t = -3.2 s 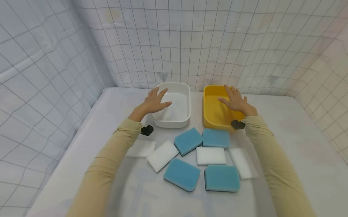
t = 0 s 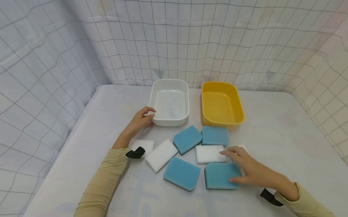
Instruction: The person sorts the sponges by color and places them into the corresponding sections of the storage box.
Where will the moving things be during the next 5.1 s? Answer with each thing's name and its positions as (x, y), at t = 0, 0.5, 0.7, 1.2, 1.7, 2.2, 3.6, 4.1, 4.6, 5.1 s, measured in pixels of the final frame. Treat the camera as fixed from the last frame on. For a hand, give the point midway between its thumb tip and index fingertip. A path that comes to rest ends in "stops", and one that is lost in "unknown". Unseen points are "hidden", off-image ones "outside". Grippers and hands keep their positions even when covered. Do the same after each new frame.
blue sponge: (222, 177) (222, 177) (222, 178) (223, 178) (222, 177) (223, 172) (213, 143) (208, 133) (203, 125) (201, 121)
right hand: (217, 166) (216, 179) (217, 181) (218, 181) (218, 179) (219, 174) (211, 146) (204, 135) (201, 127) (198, 122)

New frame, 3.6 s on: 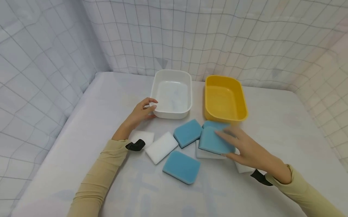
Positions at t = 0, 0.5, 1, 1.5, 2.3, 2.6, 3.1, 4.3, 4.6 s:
blue sponge: (216, 140) (212, 129) (207, 121) (204, 116) (196, 108) (193, 106) (189, 102) (177, 99) (177, 99)
right hand: (214, 143) (208, 132) (204, 123) (201, 117) (193, 110) (190, 107) (186, 103) (174, 99) (174, 100)

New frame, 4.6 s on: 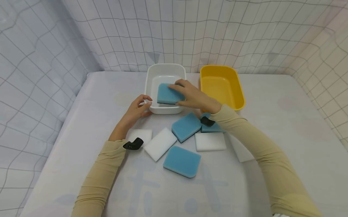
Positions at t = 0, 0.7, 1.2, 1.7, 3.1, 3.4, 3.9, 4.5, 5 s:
right hand: (167, 95) (171, 96) (173, 97) (174, 103) (173, 126) (172, 133) (170, 141) (169, 153) (167, 159)

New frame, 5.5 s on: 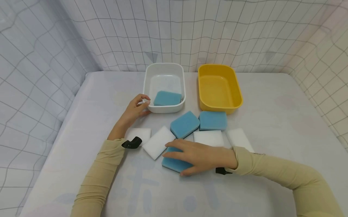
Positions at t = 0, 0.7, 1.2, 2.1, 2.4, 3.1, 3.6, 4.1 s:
blue sponge: (179, 160) (180, 161) (180, 160) (180, 158) (179, 156) (179, 145) (177, 140) (174, 130)
right hand: (166, 166) (169, 168) (170, 168) (170, 164) (170, 162) (169, 149) (168, 144) (165, 133)

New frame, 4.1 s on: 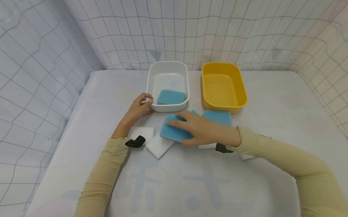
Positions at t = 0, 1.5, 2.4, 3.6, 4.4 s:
blue sponge: (177, 130) (173, 99) (172, 88) (170, 92) (170, 95)
right hand: (168, 132) (168, 101) (165, 90) (163, 94) (164, 94)

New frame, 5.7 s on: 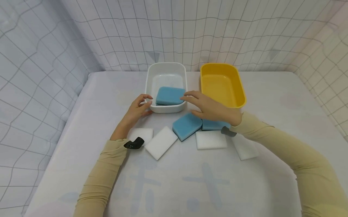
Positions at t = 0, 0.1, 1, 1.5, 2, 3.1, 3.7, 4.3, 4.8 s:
blue sponge: (187, 126) (187, 126) (187, 126) (187, 126) (187, 126) (188, 126) (189, 122) (183, 117) (177, 107)
right hand: (179, 105) (180, 106) (182, 115) (182, 121) (183, 124) (182, 124) (184, 121) (179, 116) (173, 106)

